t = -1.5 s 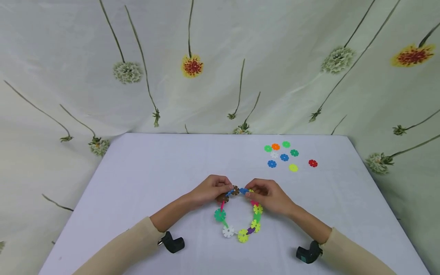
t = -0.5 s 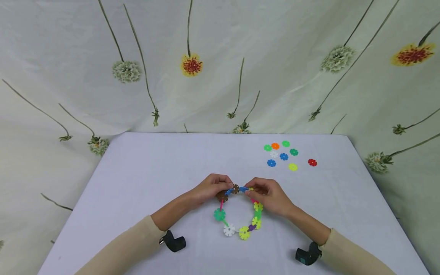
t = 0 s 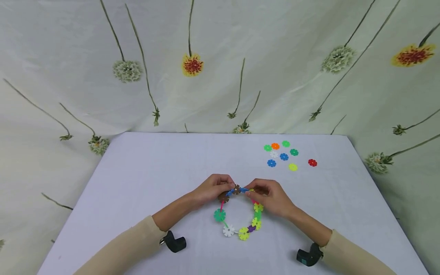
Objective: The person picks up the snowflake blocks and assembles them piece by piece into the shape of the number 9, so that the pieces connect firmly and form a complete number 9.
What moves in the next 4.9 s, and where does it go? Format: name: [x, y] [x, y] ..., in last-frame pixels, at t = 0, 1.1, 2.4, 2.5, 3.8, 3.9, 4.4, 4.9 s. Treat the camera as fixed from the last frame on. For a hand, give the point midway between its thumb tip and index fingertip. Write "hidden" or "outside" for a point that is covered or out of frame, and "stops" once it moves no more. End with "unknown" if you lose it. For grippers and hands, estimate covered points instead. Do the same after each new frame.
multicolored snowflake block ring: [239, 212] [244, 215] [244, 213] [244, 213] [241, 206] [241, 206] [243, 203] [244, 209]
right hand: [237, 193] [237, 196] [259, 166] [258, 167] [222, 224] [223, 222] [224, 215] [252, 175]

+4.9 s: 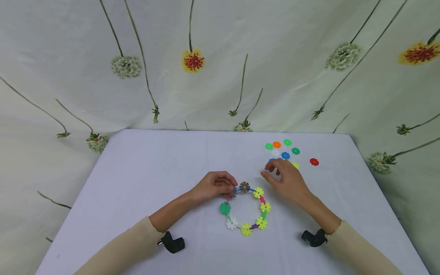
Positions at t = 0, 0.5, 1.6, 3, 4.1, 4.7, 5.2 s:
multicolored snowflake block ring: [245, 209] [248, 206] [239, 208] [237, 209] [235, 209] [234, 212] [239, 209]
blue snowflake block: [272, 161] [272, 161] hidden [253, 181] [250, 183] [249, 186] [248, 183]
left hand: [226, 187] [222, 189] [237, 190] [234, 189] [231, 189] [232, 191] [232, 186]
right hand: [253, 175] [252, 195] [255, 168] [246, 180] [244, 184] stops

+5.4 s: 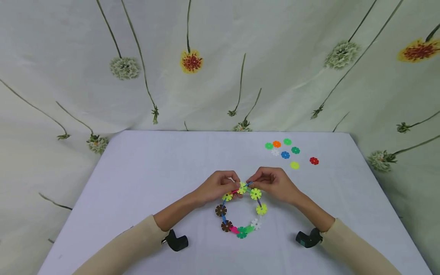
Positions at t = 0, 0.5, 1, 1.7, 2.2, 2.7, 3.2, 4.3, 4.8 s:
multicolored snowflake block ring: [241, 210] [239, 212] [238, 214] [238, 214] [239, 214] [238, 214] [239, 215] [234, 215] [231, 213]
blue snowflake block: [249, 183] [246, 184] [245, 184] [245, 186] [245, 185] [244, 186] [246, 186] [243, 188] [237, 186]
yellow snowflake block: [295, 165] [296, 164] [297, 163] [299, 163] [278, 168] [257, 179] [254, 183] [249, 185] [244, 183]
left hand: [231, 186] [230, 187] [229, 187] [229, 188] [229, 188] [228, 188] [230, 189] [229, 188] [222, 186]
right hand: [243, 185] [261, 170] [286, 162] [287, 163] [270, 166] [249, 176] [245, 180] [241, 182] [251, 165]

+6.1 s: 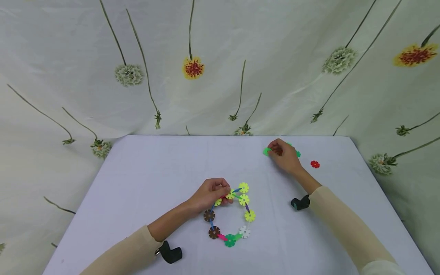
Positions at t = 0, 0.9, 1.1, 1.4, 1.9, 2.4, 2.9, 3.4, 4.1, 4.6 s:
multicolored snowflake block ring: [230, 217] [232, 216] [232, 216] [233, 216] [232, 217] [232, 216] [237, 217] stops
light green snowflake block: [267, 152] [253, 181] [254, 182] [254, 183] [253, 184] [253, 185] [254, 182] [250, 182] stops
left hand: [222, 191] [223, 191] [223, 190] [224, 190] [223, 191] [225, 190] [229, 191] [233, 185] stops
right hand: [260, 150] [247, 179] [247, 181] [248, 181] [247, 182] [246, 185] [247, 181] [244, 180] [257, 169] [267, 156]

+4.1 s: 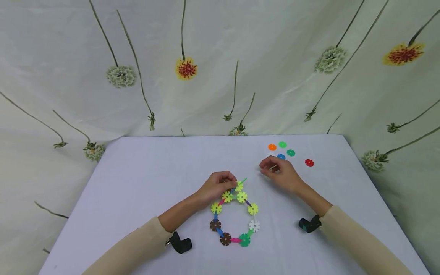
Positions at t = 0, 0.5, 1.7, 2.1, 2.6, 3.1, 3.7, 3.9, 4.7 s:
white snowflake block: [272, 154] hidden [261, 160] [253, 170] [249, 176] [248, 178] [249, 182] [248, 183] [245, 177]
right hand: [252, 168] [262, 155] [252, 158] [244, 168] [240, 172] [239, 174] [239, 178] [238, 179] [239, 171]

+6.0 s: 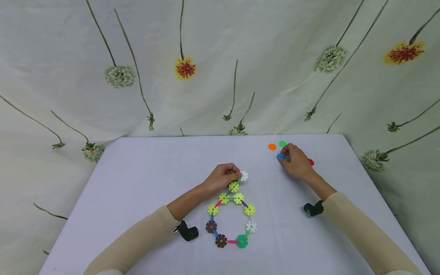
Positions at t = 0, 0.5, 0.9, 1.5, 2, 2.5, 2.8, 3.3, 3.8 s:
blue snowflake block: [281, 157] [263, 160] [252, 166] [245, 170] stops
right hand: [272, 156] [256, 156] [244, 164] [238, 168] [237, 170] [240, 169] [255, 155] [266, 146] [264, 146]

